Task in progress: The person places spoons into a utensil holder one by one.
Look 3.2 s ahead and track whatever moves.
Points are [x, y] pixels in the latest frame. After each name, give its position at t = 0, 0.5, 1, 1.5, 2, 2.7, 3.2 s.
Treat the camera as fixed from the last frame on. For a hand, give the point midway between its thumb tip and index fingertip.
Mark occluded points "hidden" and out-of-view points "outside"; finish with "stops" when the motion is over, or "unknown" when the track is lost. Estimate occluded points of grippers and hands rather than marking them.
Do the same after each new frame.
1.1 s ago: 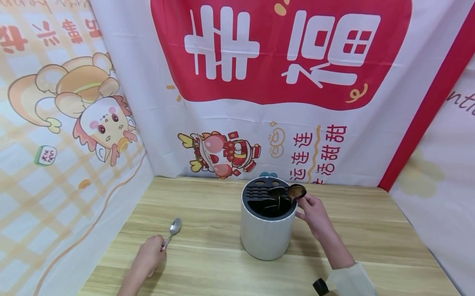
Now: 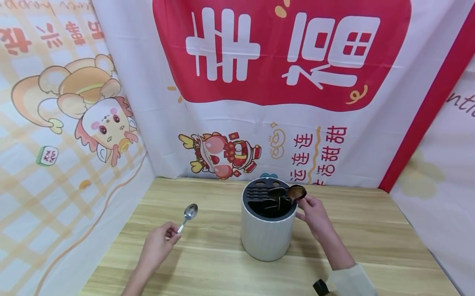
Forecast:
metal spoon with pink handle: [180, 228] [185, 226] [192, 222] [201, 215] [213, 205] [230, 185] [246, 180]
left hand: [177, 234] [184, 231] [192, 227] [201, 219] [213, 209] [231, 187] [246, 181]

